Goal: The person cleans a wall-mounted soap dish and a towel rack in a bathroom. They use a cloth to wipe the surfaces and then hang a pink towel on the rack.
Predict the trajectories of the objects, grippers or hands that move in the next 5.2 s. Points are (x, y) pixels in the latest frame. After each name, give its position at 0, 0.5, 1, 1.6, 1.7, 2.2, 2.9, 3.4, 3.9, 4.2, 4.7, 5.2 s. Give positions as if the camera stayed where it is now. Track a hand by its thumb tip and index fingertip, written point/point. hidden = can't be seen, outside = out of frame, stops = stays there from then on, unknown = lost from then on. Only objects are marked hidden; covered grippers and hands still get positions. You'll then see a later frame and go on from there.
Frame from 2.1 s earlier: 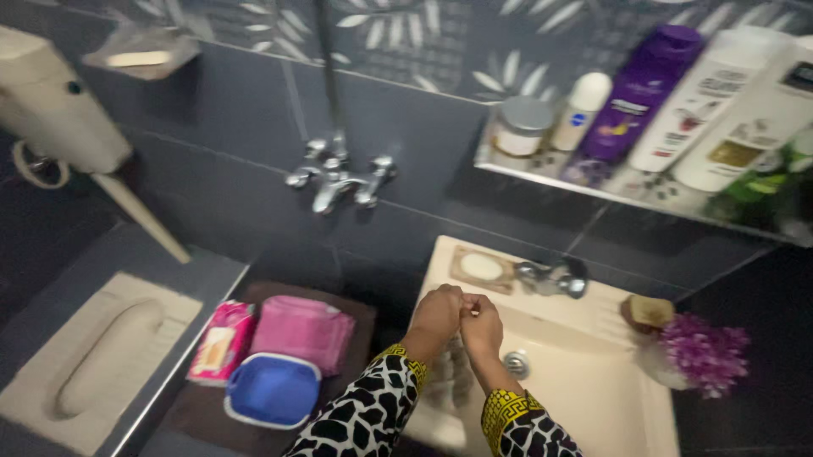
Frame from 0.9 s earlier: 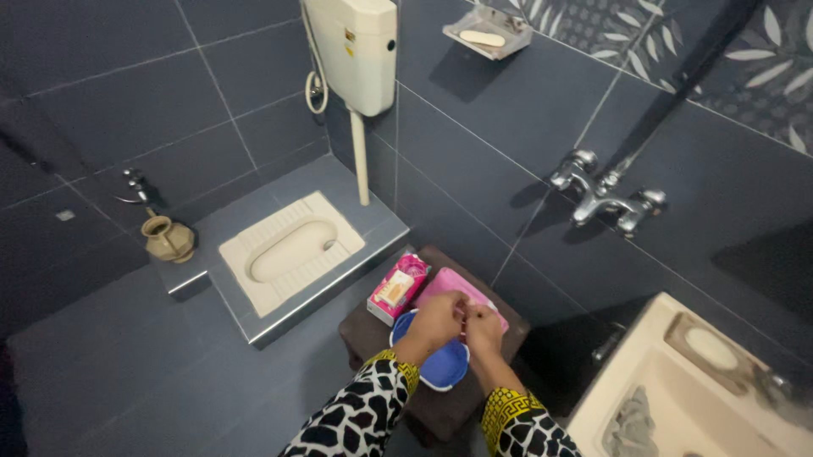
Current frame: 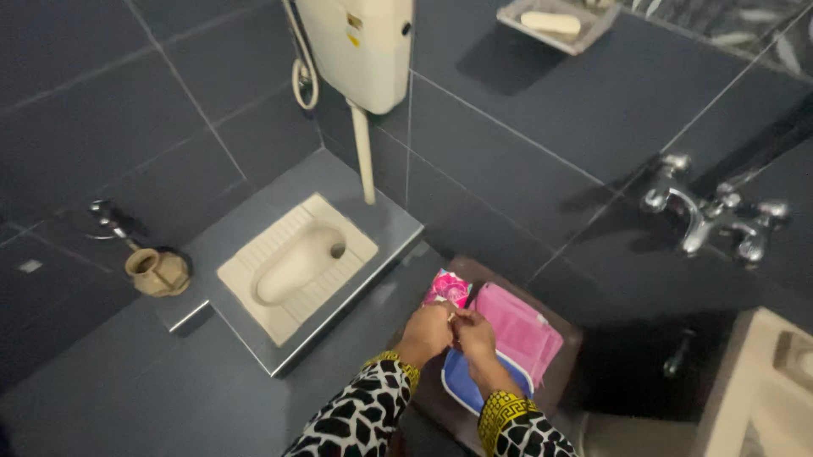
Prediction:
wrapped Lux soap bar: (445, 314) (447, 310) (444, 311) (455, 308) (459, 305) (488, 298) (548, 303) (576, 313) (615, 303) (625, 282) (580, 208) (511, 76)
left hand: (451, 327)/(454, 316) (445, 317)/(440, 300) (442, 321)/(432, 300) (449, 312)/(446, 302) (456, 307)/(452, 294) (486, 304)/(486, 285) (538, 312)/(553, 289) (562, 324)/(583, 296) (611, 319)/(595, 256) (603, 290)/(554, 243) (559, 205)/(539, 179) (492, 69)/(487, 56)
right hand: (454, 317)/(453, 312) (452, 320)/(450, 313) (448, 318)/(447, 314) (459, 313)/(467, 307) (462, 309)/(465, 310) (493, 305)/(503, 294) (549, 308)/(563, 300) (580, 324)/(594, 316) (649, 315)/(644, 298) (681, 299)/(662, 290) (623, 224)/(620, 210) (550, 78)/(555, 75)

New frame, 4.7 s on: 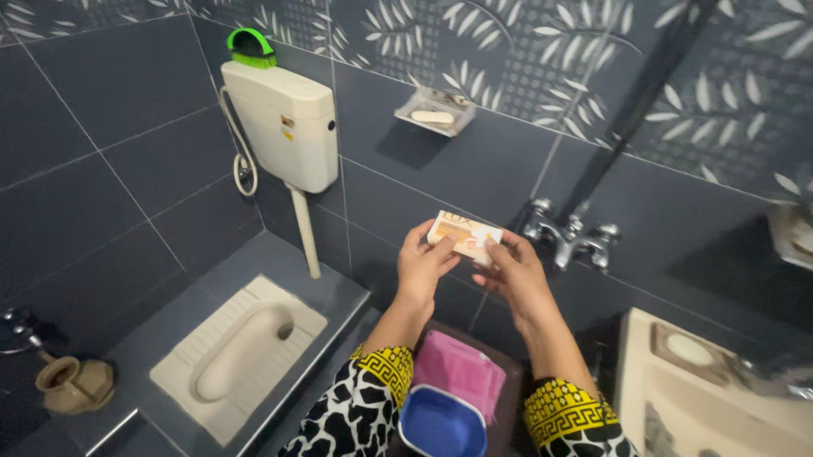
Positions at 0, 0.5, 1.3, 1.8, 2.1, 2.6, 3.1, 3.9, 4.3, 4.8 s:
wrapped Lux soap bar: (465, 237) (408, 156) (400, 102) (414, 113) (455, 149) (534, 247) (637, 376) (658, 401) (653, 391) (587, 351)
grey-white cleaning cloth: (658, 434) (658, 434) (658, 434) (658, 434) (658, 434) (658, 434) (658, 440) (658, 450) (668, 449) (631, 362)
left hand: (450, 237)/(436, 222) (392, 151)/(390, 143) (388, 98)/(385, 95) (397, 106)/(403, 109) (439, 136)/(448, 139) (538, 227)/(530, 233) (661, 355)/(630, 349) (687, 388)/(649, 370) (694, 367)/(652, 361) (597, 311)/(602, 322)
right hand: (491, 243)/(493, 236) (432, 154)/(438, 152) (434, 124)/(437, 118) (440, 122)/(441, 107) (461, 155)/(477, 143) (537, 257)/(559, 248) (643, 395)/(660, 394) (675, 434)/(687, 447) (703, 434)/(709, 451) (694, 324)/(689, 331)

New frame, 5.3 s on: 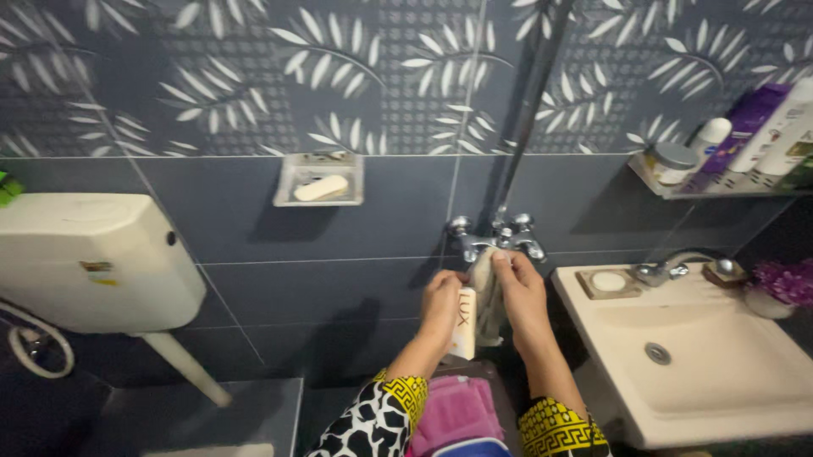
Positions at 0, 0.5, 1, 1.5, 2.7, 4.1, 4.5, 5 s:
wrapped Lux soap bar: (464, 322) (407, 302) (462, 273) (480, 245) (392, 226) (316, 217) (300, 221) (297, 234)
thin worn cream soap bar: (320, 188) (320, 188) (320, 188) (320, 188) (320, 188) (310, 167) (275, 172) (270, 178)
grey-white cleaning cloth: (486, 298) (429, 272) (495, 232) (496, 199) (412, 211) (331, 198) (327, 218) (327, 219)
left hand: (455, 276)/(469, 279) (403, 255)/(411, 258) (469, 228)/(474, 237) (479, 203)/(478, 209) (384, 187)/(381, 184) (313, 176)/(293, 172) (281, 178)/(270, 182) (276, 181)/(269, 190)
right hand: (499, 256)/(489, 258) (445, 228)/(436, 225) (509, 216)/(519, 181) (508, 179)/(518, 171) (430, 193)/(431, 182) (340, 159)/(341, 139) (317, 180)/(331, 174) (310, 190)/(323, 175)

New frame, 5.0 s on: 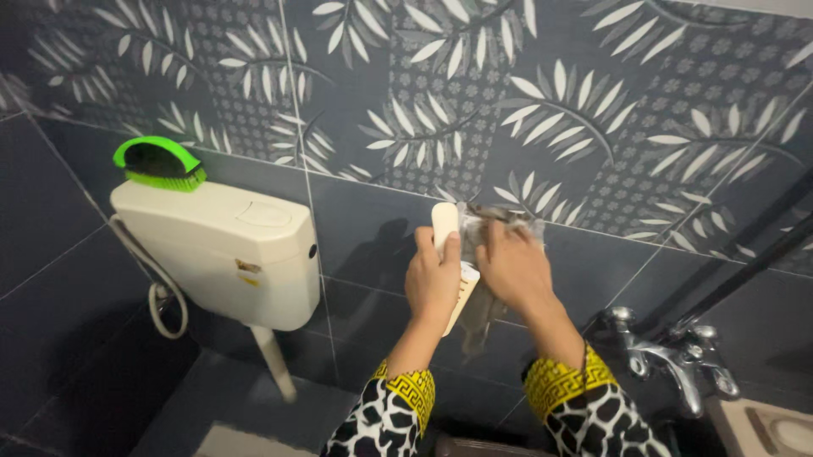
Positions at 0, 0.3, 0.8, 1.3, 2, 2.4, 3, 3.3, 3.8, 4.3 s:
wrapped Lux soap bar: (461, 297) (456, 301) (449, 313) (461, 313) (476, 310) (577, 360) outside outside outside outside
thin worn cream soap bar: (445, 227) (442, 229) (442, 242) (460, 245) (488, 240) (607, 286) outside outside outside outside
grey-white cleaning cloth: (483, 279) (485, 271) (484, 280) (488, 273) (508, 270) (501, 264) stops
left hand: (454, 234)/(437, 238) (452, 236)/(435, 240) (445, 246)/(438, 252) (463, 249)/(459, 253) (488, 246)/(483, 244) (607, 292)/(596, 292) outside/(793, 432) outside outside (806, 442)/(794, 425)
right hand: (480, 247)/(493, 231) (476, 244)/(486, 222) (491, 239)/(498, 223) (492, 228)/(483, 218) (512, 233)/(515, 224) (618, 301)/(610, 284) outside outside outside (804, 450)/outside

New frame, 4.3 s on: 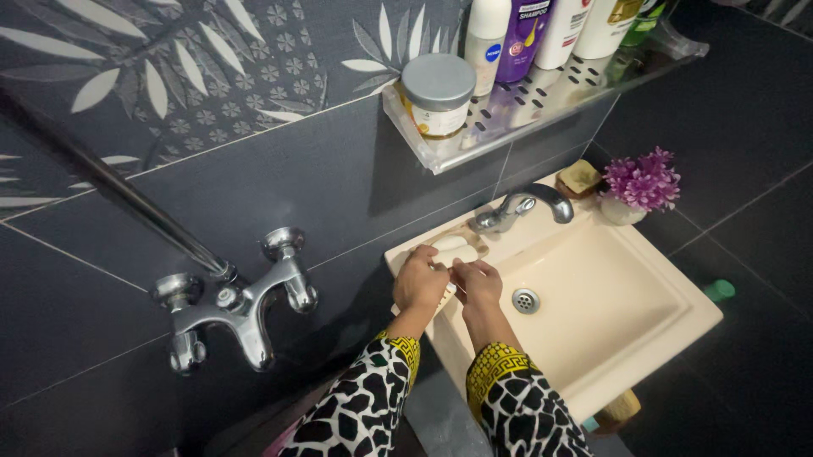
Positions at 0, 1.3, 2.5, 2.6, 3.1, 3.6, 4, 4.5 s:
wrapped Lux soap bar: (443, 300) (457, 301) (377, 331) (335, 355) outside outside outside outside
left hand: (439, 265)/(433, 251) (452, 270)/(447, 251) (364, 262)/(371, 248) (316, 278)/(325, 260) outside outside outside outside
right hand: (456, 261)/(469, 263) (454, 262)/(471, 264) (398, 247)/(399, 238) (360, 252)/(362, 245) outside outside outside outside

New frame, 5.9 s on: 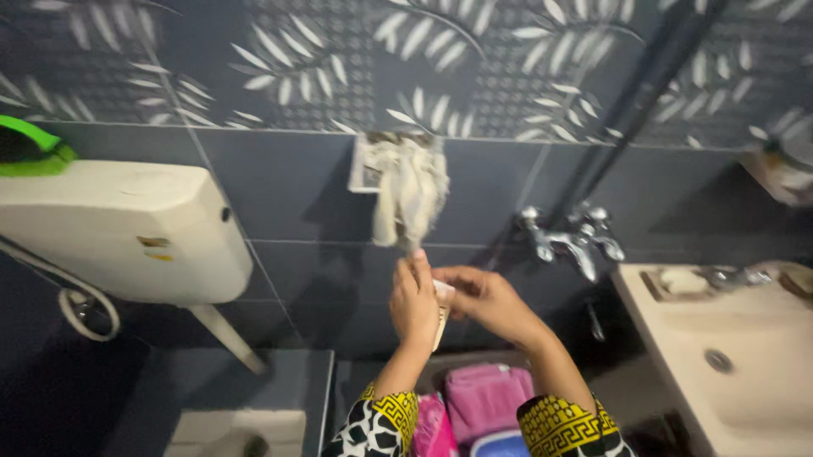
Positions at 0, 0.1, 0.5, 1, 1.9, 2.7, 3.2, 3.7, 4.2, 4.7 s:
wrapped Lux soap bar: (441, 311) (460, 337) (487, 436) (441, 446) (434, 435) (435, 435) (435, 435) (435, 435) hidden hidden
grey-white cleaning cloth: (408, 188) (408, 188) (408, 188) (408, 188) (408, 188) (408, 188) (408, 188) (401, 203) stops
left hand: (420, 256)/(415, 265) (443, 279)/(444, 289) (472, 380)/(465, 387) (441, 456)/(432, 447) outside (441, 348)/(432, 337) (405, 229)/(408, 204) (369, 177)/(376, 142) (363, 177)/(371, 139) (362, 176)/(350, 134)
right hand: (443, 294)/(433, 279) (464, 330)/(453, 306) (504, 417)/(496, 401) (458, 443)/(455, 427) (438, 429)/(438, 398) (449, 347)/(446, 327) (441, 227)/(435, 196) (390, 174)/(384, 147) (389, 162)/(386, 146) (392, 161)/(398, 152)

